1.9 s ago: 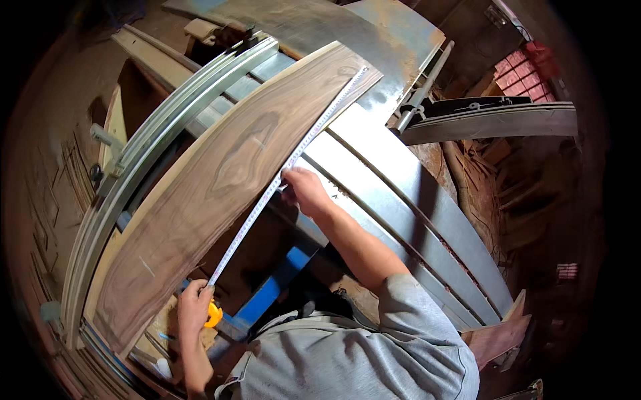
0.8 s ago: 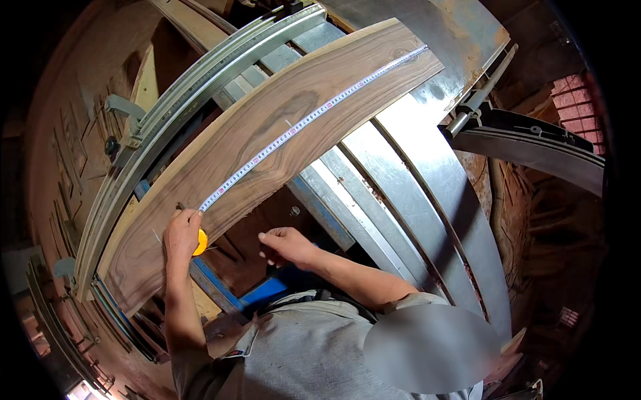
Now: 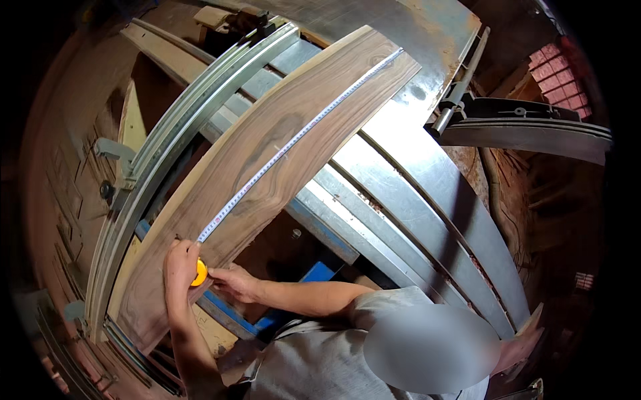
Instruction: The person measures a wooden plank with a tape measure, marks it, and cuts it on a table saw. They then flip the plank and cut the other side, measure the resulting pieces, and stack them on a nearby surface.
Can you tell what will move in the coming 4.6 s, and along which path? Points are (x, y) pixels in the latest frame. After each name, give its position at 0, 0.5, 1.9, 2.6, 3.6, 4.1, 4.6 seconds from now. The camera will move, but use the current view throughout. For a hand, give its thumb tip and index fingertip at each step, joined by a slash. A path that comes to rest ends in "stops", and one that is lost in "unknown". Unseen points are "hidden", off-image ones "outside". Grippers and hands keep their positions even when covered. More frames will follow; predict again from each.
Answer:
long walnut plank: (245, 170) (246, 169) (233, 165) (272, 138) (265, 121) (272, 111) (278, 106)
yellow tape measure: (198, 272) (202, 277) (251, 234) (228, 233) (243, 205) (251, 194) (228, 179)
left hand: (196, 243)/(192, 251) (197, 250)/(197, 255) (247, 202)/(244, 208) (229, 201)/(227, 205) (248, 171)/(247, 177) (255, 162)/(256, 170) (233, 146)/(234, 157)
right hand: (209, 270)/(204, 266) (211, 263)/(208, 265) (280, 286)/(300, 277) (234, 239)/(232, 238) (209, 241)/(207, 246) (221, 212)/(222, 205) (224, 208)/(221, 214)

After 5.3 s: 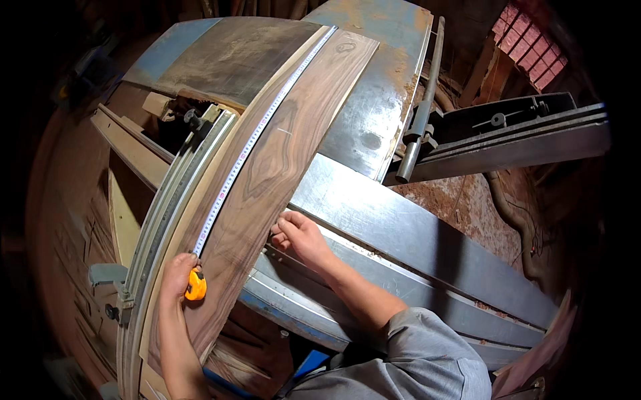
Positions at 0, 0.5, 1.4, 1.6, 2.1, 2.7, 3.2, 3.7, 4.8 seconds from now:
long walnut plank: (255, 190) (255, 190) (240, 190) (239, 191) (239, 192) (242, 191) (243, 191) (239, 192) (234, 222)
yellow tape measure: (195, 286) (189, 272) (181, 274) (180, 274) (181, 273) (183, 271) (182, 273) (183, 271) (240, 290)
left hand: (193, 256)/(198, 261) (182, 243)/(181, 253) (176, 246)/(174, 257) (175, 248)/(172, 260) (176, 247)/(174, 259) (176, 245)/(175, 258) (176, 246)/(174, 259) (176, 245)/(175, 258) (249, 250)/(251, 250)
right hand: (279, 218)/(274, 221) (294, 196)/(293, 199) (209, 318)/(201, 314) (208, 320)/(201, 315) (208, 319)/(202, 318) (210, 317)/(202, 314) (211, 318)/(201, 312) (208, 316)/(201, 313) (224, 304)/(219, 302)

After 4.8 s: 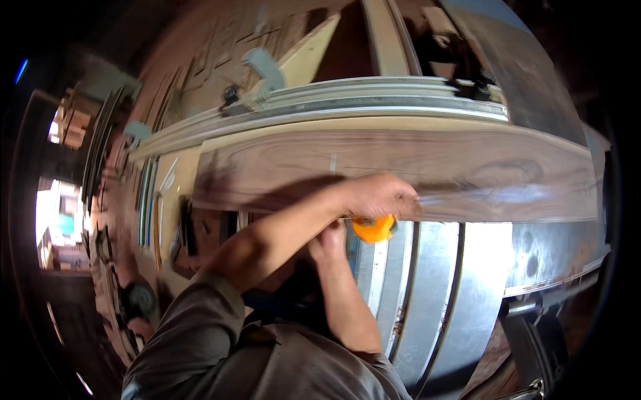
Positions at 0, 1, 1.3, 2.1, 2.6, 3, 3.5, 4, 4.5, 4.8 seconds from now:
long walnut plank: (411, 172) (331, 169) (345, 171) (311, 149) (311, 149) (311, 149) (311, 149) (311, 149) (407, 164) (426, 158)
yellow tape measure: (374, 226) (217, 259) (196, 262) stops
saw sliding table with crosscut fence: (426, 275) (426, 275) (421, 294) (427, 313) (421, 336) (416, 332) (415, 308) (425, 305) (428, 326) (434, 304)
left hand: (420, 215)/(411, 212) (208, 246)/(202, 232) (245, 257)/(244, 238) (263, 288)/(267, 271) (272, 310)/(276, 285) (270, 309)/(275, 285) (269, 312)/(274, 286) (271, 311)/(274, 288) (283, 239)/(291, 216) (324, 127)/(322, 98)
right hand: (325, 205)/(321, 197) (357, 201)/(344, 194) (356, 194)/(348, 183) (323, 305)/(314, 306) (315, 322)/(328, 321) (325, 317)/(346, 313) (321, 318)/(347, 312) (291, 338)/(301, 334) (398, 227)/(410, 224) (409, 179)/(423, 176)

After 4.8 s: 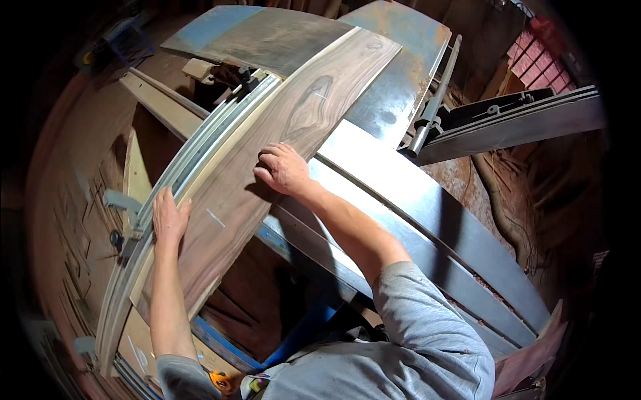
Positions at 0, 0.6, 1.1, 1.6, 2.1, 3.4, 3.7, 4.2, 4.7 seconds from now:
saw sliding table with crosscut fence: (361, 205) (357, 193) (357, 191) (355, 186) (351, 182) (350, 173) (350, 170) (349, 168) (349, 163)
left hand: (185, 202)/(167, 186) (190, 190)/(169, 178) (188, 190)/(168, 179) (188, 189)/(169, 179) (186, 188)/(168, 178) (182, 187)/(167, 179) (181, 185)/(166, 179) stops
right hand: (258, 172)/(263, 162) (254, 174)/(262, 167) (254, 172)/(262, 168) (252, 171)/(262, 166) (252, 170)/(260, 164) (248, 167)/(258, 164) stops

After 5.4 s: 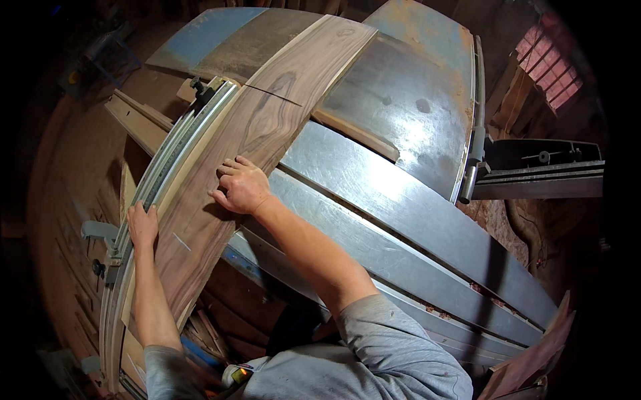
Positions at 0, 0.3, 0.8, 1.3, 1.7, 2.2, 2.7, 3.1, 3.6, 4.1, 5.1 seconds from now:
long walnut plank: (235, 153) (210, 191) (207, 195) (197, 229) (193, 257) (222, 316) (232, 380) outside outside outside outside
saw sliding table with crosscut fence: (339, 215) (338, 216) (332, 217) (310, 206) (325, 290) stops
left hand: (152, 207)/(139, 201) (152, 207)/(139, 200) (151, 209)/(137, 203) (193, 270)/(212, 252) (198, 292)/(207, 278) (201, 370)/(202, 358) outside outside outside outside outside
right hand: (213, 194)/(227, 187) (213, 194)/(227, 187) (213, 193)/(226, 188) (231, 175)/(233, 168) (225, 204)/(230, 198) (315, 205)/(337, 189) (373, 252)/(376, 252) (344, 336)/(346, 322) outside outside outside/(131, 399)

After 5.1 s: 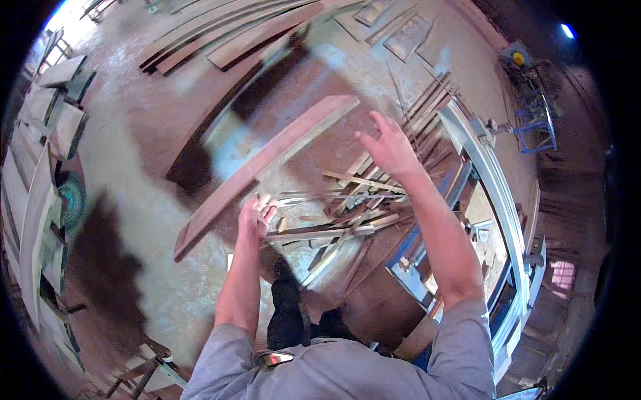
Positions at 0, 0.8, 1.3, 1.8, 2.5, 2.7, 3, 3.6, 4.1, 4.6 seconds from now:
saw sliding table with crosscut fence: (516, 325) (516, 325) (516, 325) (516, 325) (481, 342) (479, 335) (471, 328) (464, 320) (461, 317) (506, 331)
left hand: (255, 198)/(260, 194) (291, 316)/(291, 314) (442, 307)/(439, 295) (467, 330)/(466, 328) (450, 334)/(446, 327) (445, 341)/(438, 330) (443, 337)/(436, 328) (442, 337)/(435, 332) (445, 333)/(439, 331) (528, 305)/(525, 302)
right hand: (359, 138)/(374, 117) (449, 376)/(451, 379) outside outside (504, 357)/(500, 356) (510, 348)/(505, 349) (512, 340)/(505, 338) (513, 332)/(503, 333) (515, 331)/(506, 331) (516, 332)/(509, 330)

